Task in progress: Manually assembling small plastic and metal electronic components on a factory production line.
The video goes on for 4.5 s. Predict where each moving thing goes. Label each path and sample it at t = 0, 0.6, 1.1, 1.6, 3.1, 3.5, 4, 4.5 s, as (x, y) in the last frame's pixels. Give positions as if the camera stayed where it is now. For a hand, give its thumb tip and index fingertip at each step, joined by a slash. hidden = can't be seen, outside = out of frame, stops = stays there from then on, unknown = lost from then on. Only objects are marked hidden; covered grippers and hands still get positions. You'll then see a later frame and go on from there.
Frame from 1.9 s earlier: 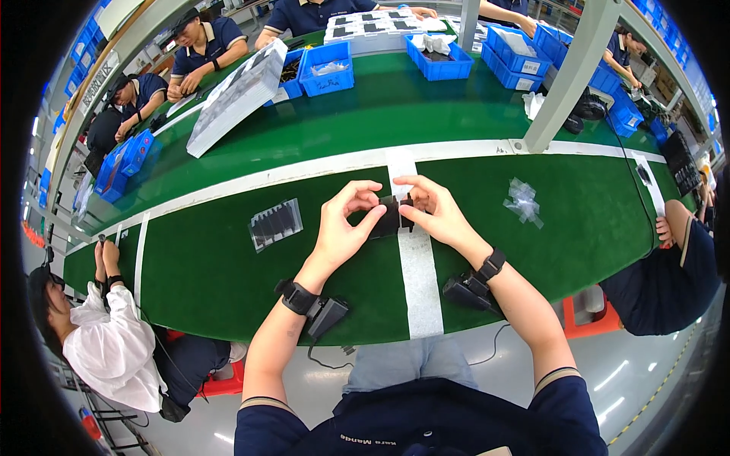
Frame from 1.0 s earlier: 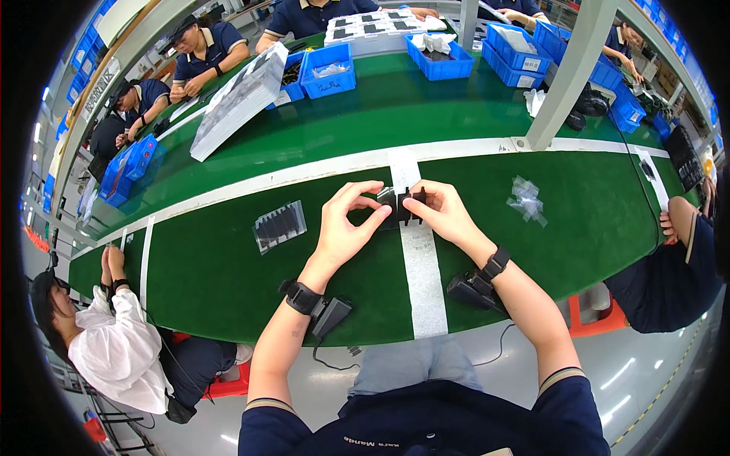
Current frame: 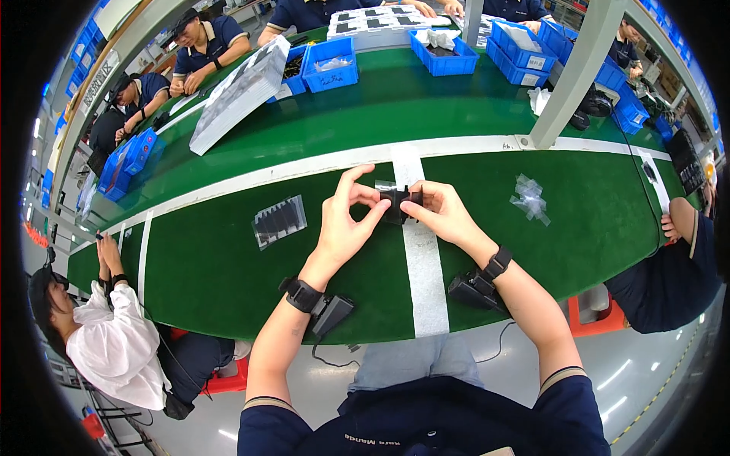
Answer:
clear plastic bag with black strips: (396, 204) (394, 201) (400, 191) (399, 191) (383, 191) (392, 213) (395, 209) (395, 216)
left hand: (383, 203)/(378, 182) (384, 204)/(381, 188) (379, 197)/(378, 188) (376, 198)/(375, 199) (370, 209)/(370, 167) (388, 217)/(389, 184) (382, 206)/(377, 178) (387, 213)/(374, 184)
right hand: (401, 208)/(402, 204) (407, 197)/(401, 187) (432, 171)/(413, 172) (431, 175)/(414, 182) (400, 196)/(405, 167) (403, 201)/(403, 168) (410, 201)/(407, 170) (412, 204)/(411, 171)

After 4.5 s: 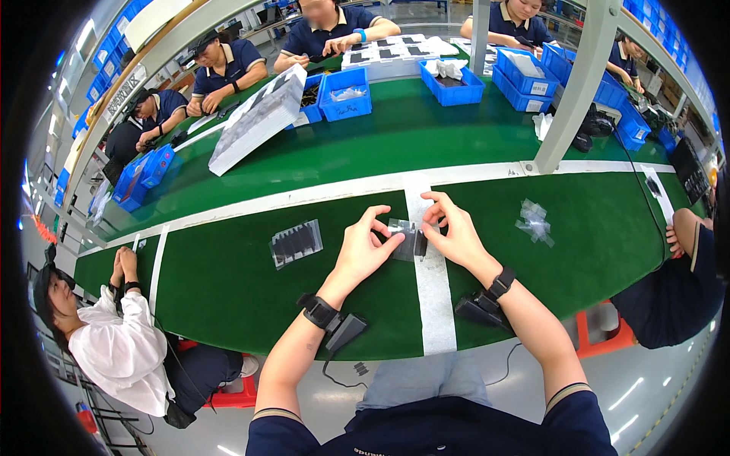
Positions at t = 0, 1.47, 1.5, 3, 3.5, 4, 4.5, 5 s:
clear plastic bag with black strips: (407, 239) (411, 232) (412, 230) (402, 224) (403, 224) (400, 219) (398, 221) (402, 237)
left hand: (400, 236)/(388, 209) (397, 224)/(388, 204) (398, 223)/(388, 202) (394, 221)/(389, 197) (388, 220)/(379, 195) (391, 228)/(378, 193) (381, 217)/(377, 191) (403, 253)/(397, 216)
right hand: (424, 229)/(423, 197) (415, 252)/(414, 213) (415, 251)/(415, 212) (410, 243)/(410, 212) (406, 254)/(408, 209) (410, 244)/(413, 206) (414, 232)/(416, 215) (412, 245)/(413, 229)

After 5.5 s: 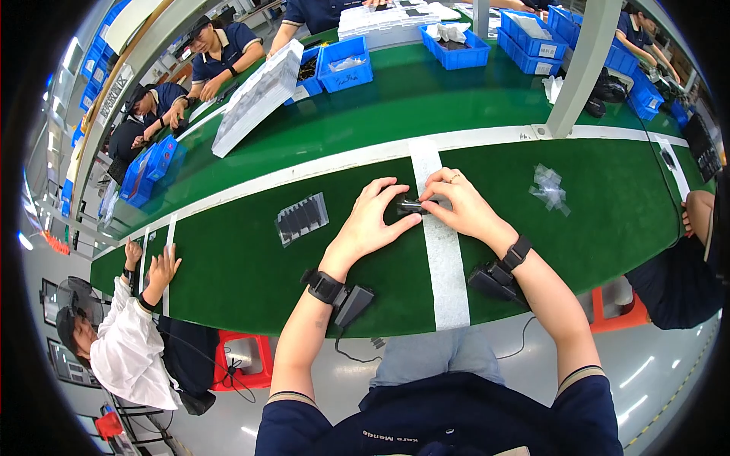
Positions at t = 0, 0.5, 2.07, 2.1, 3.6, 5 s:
clear plastic bag with black strips: (411, 206) (414, 203) (425, 191) (425, 192) (423, 181) (427, 181)
left hand: (414, 220)/(404, 189) (409, 211)/(404, 195) (407, 201)/(403, 195) (408, 202)/(404, 195) (408, 199)/(398, 177) (413, 212)/(397, 164)
right hand: (427, 208)/(427, 200) (422, 212)/(422, 193) (425, 201)/(426, 176) (425, 199)/(426, 175) (440, 194)/(437, 186) (442, 192)/(438, 186)

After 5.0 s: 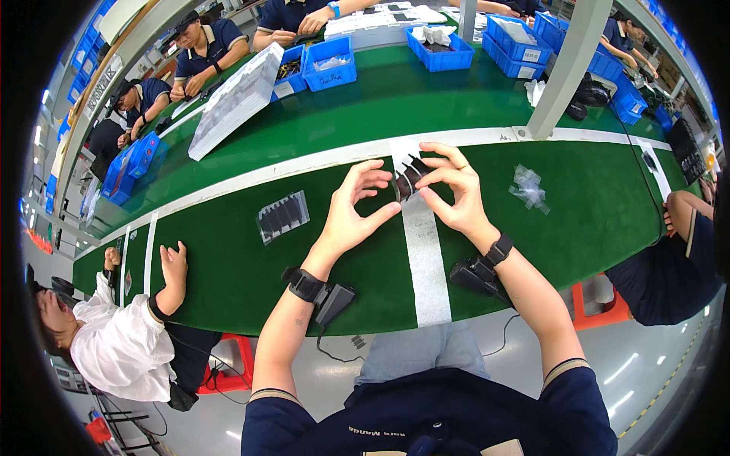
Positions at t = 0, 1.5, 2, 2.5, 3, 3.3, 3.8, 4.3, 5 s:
clear plastic bag with black strips: (409, 179) (408, 175) (403, 178) (399, 178) (383, 182) (393, 188) (406, 226) (400, 212) (399, 206)
left hand: (395, 210)/(380, 162) (377, 196)/(370, 166) (372, 192)/(365, 165) (365, 179)/(366, 162) (372, 190)/(364, 161) (377, 197)/(372, 174) (402, 244)/(395, 204) (402, 235)/(391, 191) (391, 198)/(388, 196)
right hand: (424, 190)/(420, 184) (414, 190)/(413, 184) (411, 191)/(411, 186) (408, 199)/(407, 191) (403, 213)/(399, 200) (415, 188)/(417, 146) (407, 190)/(408, 160) (406, 210)/(399, 188) (407, 196)/(400, 177)

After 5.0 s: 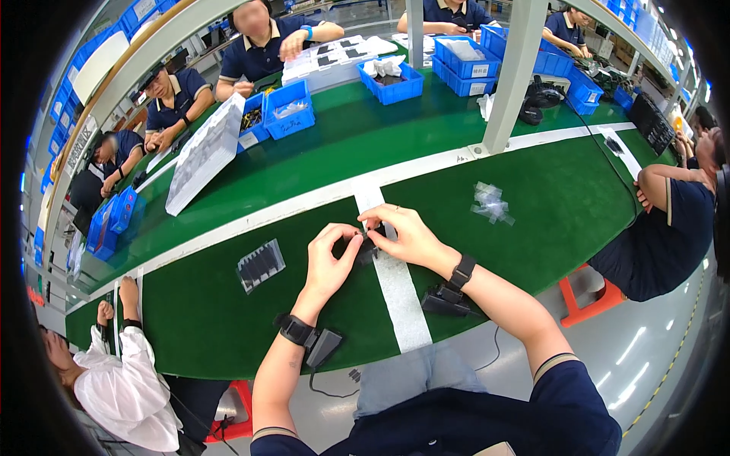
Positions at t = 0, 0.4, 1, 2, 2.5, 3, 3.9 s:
right hand: (372, 234)/(363, 218) (371, 241)/(362, 229) (371, 240)/(363, 228) (377, 239)/(366, 211) (374, 237)/(367, 207) (377, 233)/(389, 225) (380, 233)/(385, 219)

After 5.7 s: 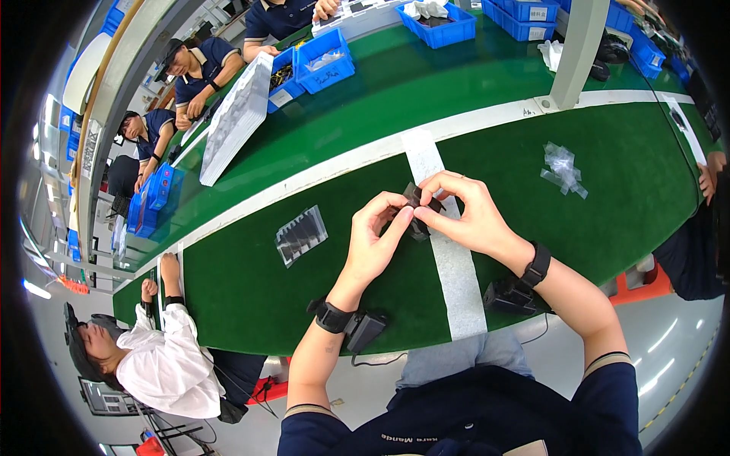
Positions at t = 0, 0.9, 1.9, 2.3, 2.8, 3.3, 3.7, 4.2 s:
right hand: (419, 211)/(426, 200) (422, 209)/(424, 202) (425, 214)/(420, 176) (424, 213)/(416, 175) (424, 210)/(417, 174) (424, 210)/(417, 174) (428, 213)/(416, 177) (428, 210)/(425, 189)

